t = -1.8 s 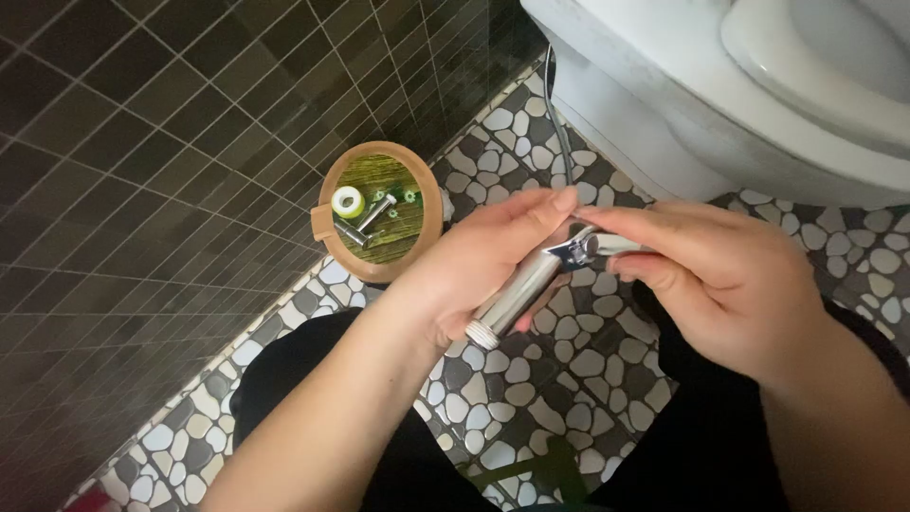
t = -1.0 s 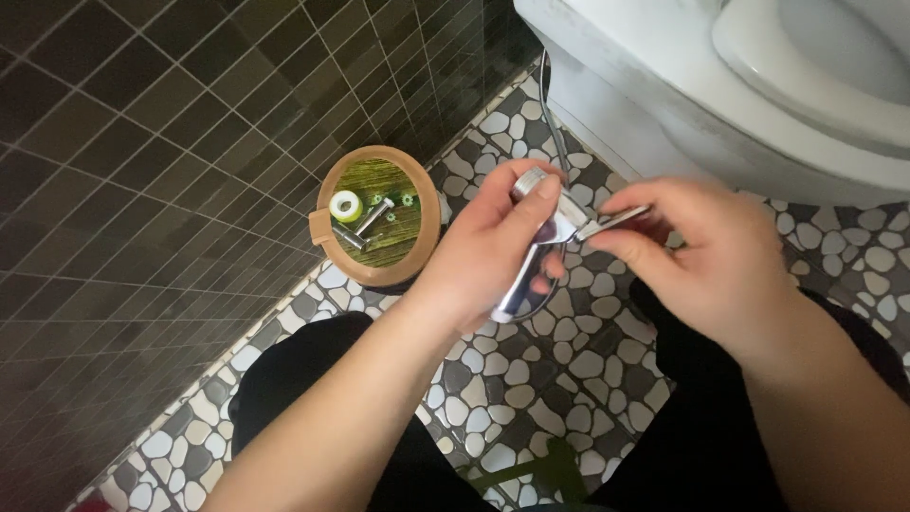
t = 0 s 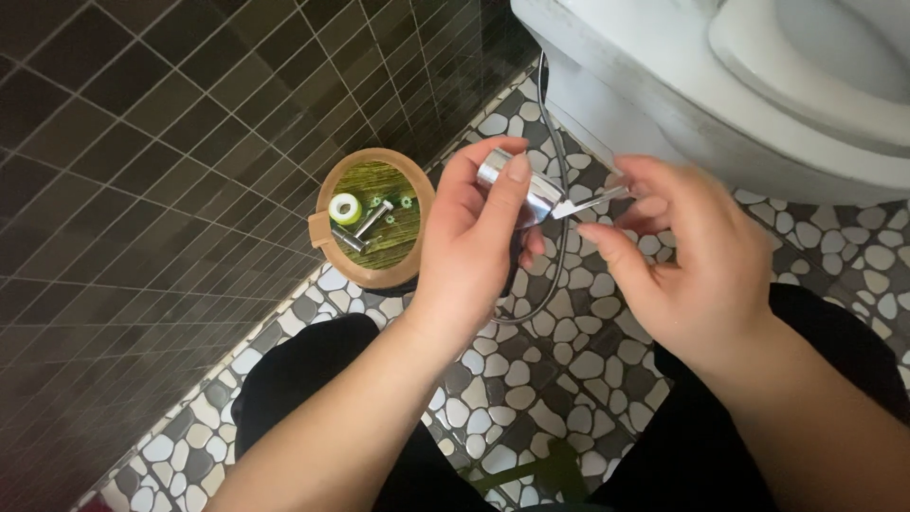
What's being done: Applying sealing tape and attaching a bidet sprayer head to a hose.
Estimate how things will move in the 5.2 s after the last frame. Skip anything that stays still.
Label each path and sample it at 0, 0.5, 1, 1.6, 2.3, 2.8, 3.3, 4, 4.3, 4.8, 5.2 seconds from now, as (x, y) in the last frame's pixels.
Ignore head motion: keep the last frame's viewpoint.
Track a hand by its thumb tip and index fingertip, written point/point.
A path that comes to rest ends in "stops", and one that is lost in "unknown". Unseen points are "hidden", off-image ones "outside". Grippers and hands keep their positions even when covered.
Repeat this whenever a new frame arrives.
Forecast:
chrome bidet sprayer head: (536, 199) (553, 233) (550, 240) (543, 267) (533, 287) (534, 291) (553, 271) (572, 240) (576, 243) (554, 238) (573, 265)
left hand: (515, 171)/(522, 146) (540, 197)/(554, 164) (534, 206)/(546, 168) (509, 217)/(552, 197) (489, 236)/(542, 220) (483, 243)/(536, 229) (502, 236)/(532, 210) (539, 228)/(532, 200) (552, 236)/(538, 200) (515, 204)/(529, 186) (555, 215)/(562, 210)
right hand: (590, 228)/(629, 162) (617, 248)/(616, 232) (622, 284)/(625, 258) (590, 344)/(598, 329) (565, 386)/(568, 365) (549, 358)/(576, 360) (590, 334)/(640, 298) (613, 283)/(641, 232) (619, 285)/(645, 236) (622, 269)/(633, 232) (651, 290)/(624, 277)

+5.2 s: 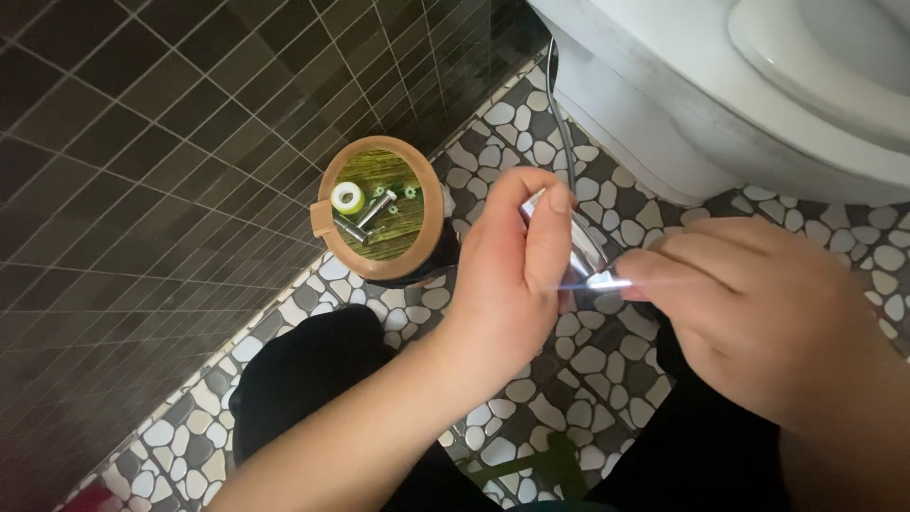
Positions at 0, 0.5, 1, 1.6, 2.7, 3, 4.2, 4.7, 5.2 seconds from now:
chrome bidet sprayer head: (580, 256) (587, 261) (584, 256) (579, 253) (557, 234) (552, 230) (537, 235) (549, 227) (550, 203)
left hand: (563, 202)/(570, 198) (569, 208)/(566, 206) (564, 205)/(558, 199) (558, 204)/(560, 200) (519, 187)/(538, 185) (509, 189)/(532, 186) (508, 164)/(532, 183) (499, 175)/(526, 177) (514, 180)/(514, 171)
right hand: (660, 283)/(632, 269) (655, 300)/(619, 274) (641, 281)/(617, 266) (644, 274)/(619, 266) (604, 256)/(591, 243) (598, 254)/(585, 246) (578, 221)/(573, 191) (578, 214)/(571, 190) (577, 218)/(564, 207)

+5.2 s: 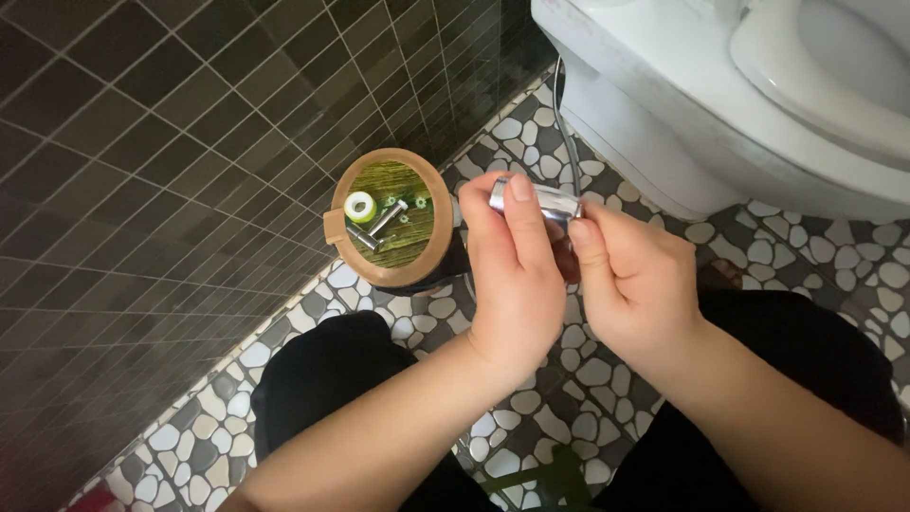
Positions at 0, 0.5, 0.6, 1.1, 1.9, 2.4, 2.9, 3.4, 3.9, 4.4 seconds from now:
chrome bidet sprayer head: (553, 213) (538, 225) (543, 230) (544, 232) (572, 221) (555, 210) (552, 189) (574, 172) stops
left hand: (519, 192)/(519, 184) (489, 163)/(526, 179) (501, 160)/(537, 190) (495, 158)/(534, 196) (539, 163)/(555, 192) (512, 154)/(546, 170) (497, 126)/(559, 109) (569, 220)/(572, 106) (565, 212)/(577, 118) (534, 175)/(537, 129)
right hand: (579, 228)/(567, 218) (560, 288)/(568, 179) (572, 294)/(576, 182) (567, 288)/(564, 174) (624, 221)/(576, 158) (601, 217)/(572, 150) (548, 269)/(540, 218) (567, 261)/(589, 210) (563, 261)/(585, 212) (577, 250)/(606, 207)

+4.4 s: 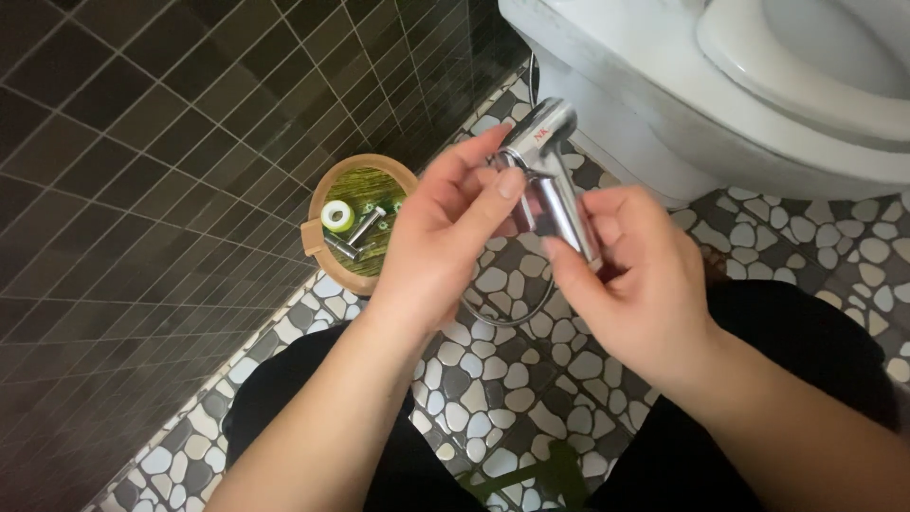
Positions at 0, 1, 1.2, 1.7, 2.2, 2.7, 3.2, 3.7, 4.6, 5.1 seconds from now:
chrome bidet sprayer head: (549, 178) (554, 184) (559, 189) (568, 229) (580, 266) (587, 285) (584, 276) (576, 260) (577, 302) (540, 198)
left hand: (507, 185)/(511, 137) (508, 203)/(500, 154) (489, 187)/(479, 133) (525, 201)/(548, 184) (538, 219)/(564, 204) (545, 229)/(581, 210) (550, 246)/(565, 199) (583, 290)/(570, 228) (605, 316)/(601, 272) (521, 174)/(519, 146)
right hand: (557, 256)/(582, 212) (572, 241)/(595, 192) (590, 236)/(588, 196) (663, 191)/(611, 193) (632, 228)/(616, 193) (636, 243)/(622, 213) (650, 242)/(625, 213) (624, 254)/(614, 239) (615, 293)/(559, 224) (620, 141)/(527, 192)

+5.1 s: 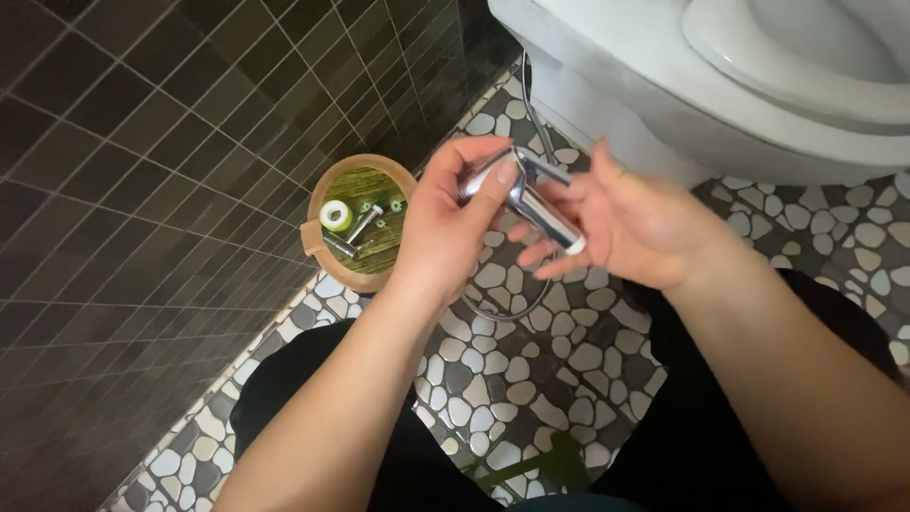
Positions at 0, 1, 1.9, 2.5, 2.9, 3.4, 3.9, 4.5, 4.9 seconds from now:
chrome bidet sprayer head: (528, 199) (539, 191) (540, 205) (528, 223) (534, 226) (536, 228) (422, 171) (389, 197) (339, 188)
flexible metal hose with connector: (546, 289) (546, 289) (546, 289) (546, 289) (546, 289) (546, 289) (546, 289) (546, 289) (579, 227)
left hand: (507, 176)/(505, 149) (493, 166)/(523, 126) (521, 215)/(534, 163) (512, 205)/(522, 167) (522, 206)/(528, 173) (543, 214)/(546, 168) (361, 157)/(382, 127) (335, 184)/(366, 145) (283, 178)/(324, 160)
right hand: (603, 140)/(516, 193) (576, 177)/(536, 199) (583, 191)/(557, 222) (565, 219)/(558, 192) (559, 211)/(542, 186) (566, 217)/(545, 191) (530, 205)/(526, 204) (481, 316)/(473, 293) (509, 315)/(508, 306)

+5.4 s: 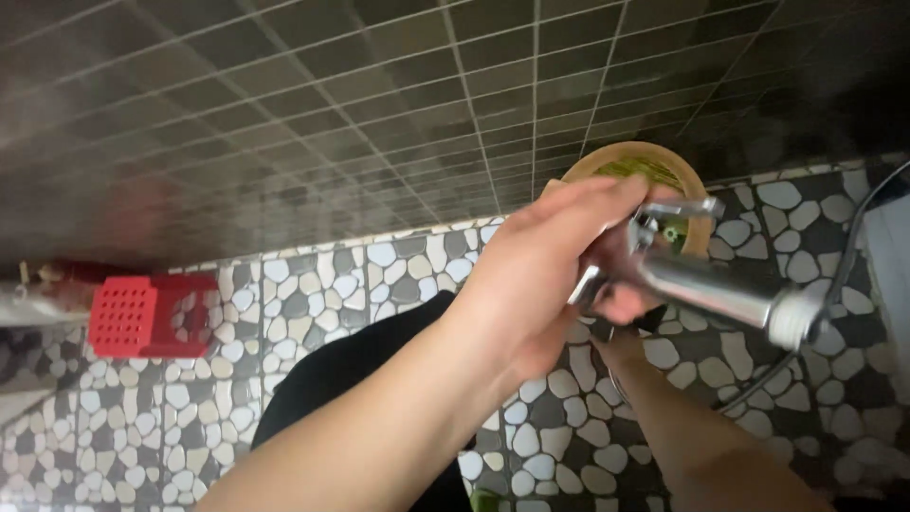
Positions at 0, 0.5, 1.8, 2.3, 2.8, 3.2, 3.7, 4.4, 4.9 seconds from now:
chrome bidet sprayer head: (675, 273) (665, 326) outside outside outside (895, 367) (898, 344) (805, 296) (813, 317)
flexible metal hose with connector: (761, 381) (769, 362) outside outside outside outside outside outside outside
left hand: (632, 188)/(674, 203) (642, 196)/(684, 229) outside outside outside outside/(901, 289) outside/(896, 257) (814, 199)/(813, 236) (814, 215)/(814, 255)
right hand: (590, 337)/(615, 323) (651, 319)/(648, 322) outside outside outside outside outside/(907, 411) outside outside

